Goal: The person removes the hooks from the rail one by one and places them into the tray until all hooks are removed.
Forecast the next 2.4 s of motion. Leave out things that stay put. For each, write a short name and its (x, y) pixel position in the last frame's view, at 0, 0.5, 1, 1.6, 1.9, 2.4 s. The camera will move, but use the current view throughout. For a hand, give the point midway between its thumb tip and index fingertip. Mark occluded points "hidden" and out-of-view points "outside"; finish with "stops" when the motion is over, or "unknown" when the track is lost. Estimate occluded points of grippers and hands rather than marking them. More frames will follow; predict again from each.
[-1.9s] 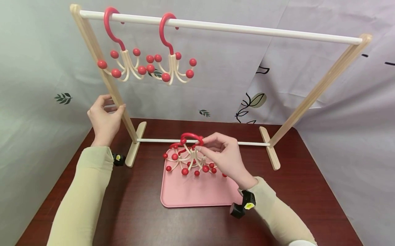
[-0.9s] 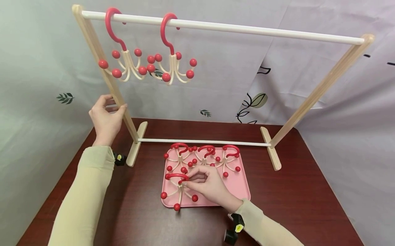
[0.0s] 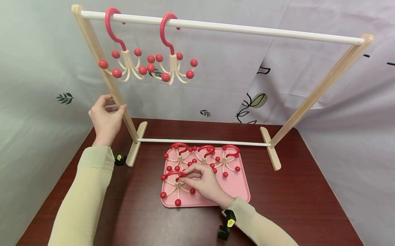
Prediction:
right hand: (177, 180) (180, 172) (197, 144) (208, 90) (194, 52) (162, 45)

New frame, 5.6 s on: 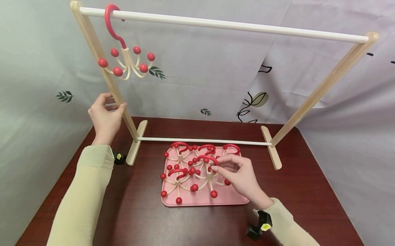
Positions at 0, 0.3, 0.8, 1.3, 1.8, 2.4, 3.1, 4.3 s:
red and cream multi-prong hook: (209, 176) (208, 184) (207, 185) stops
right hand: (212, 167) (210, 175) (208, 178) (208, 179) (209, 178) (215, 165) (203, 130) (108, 40)

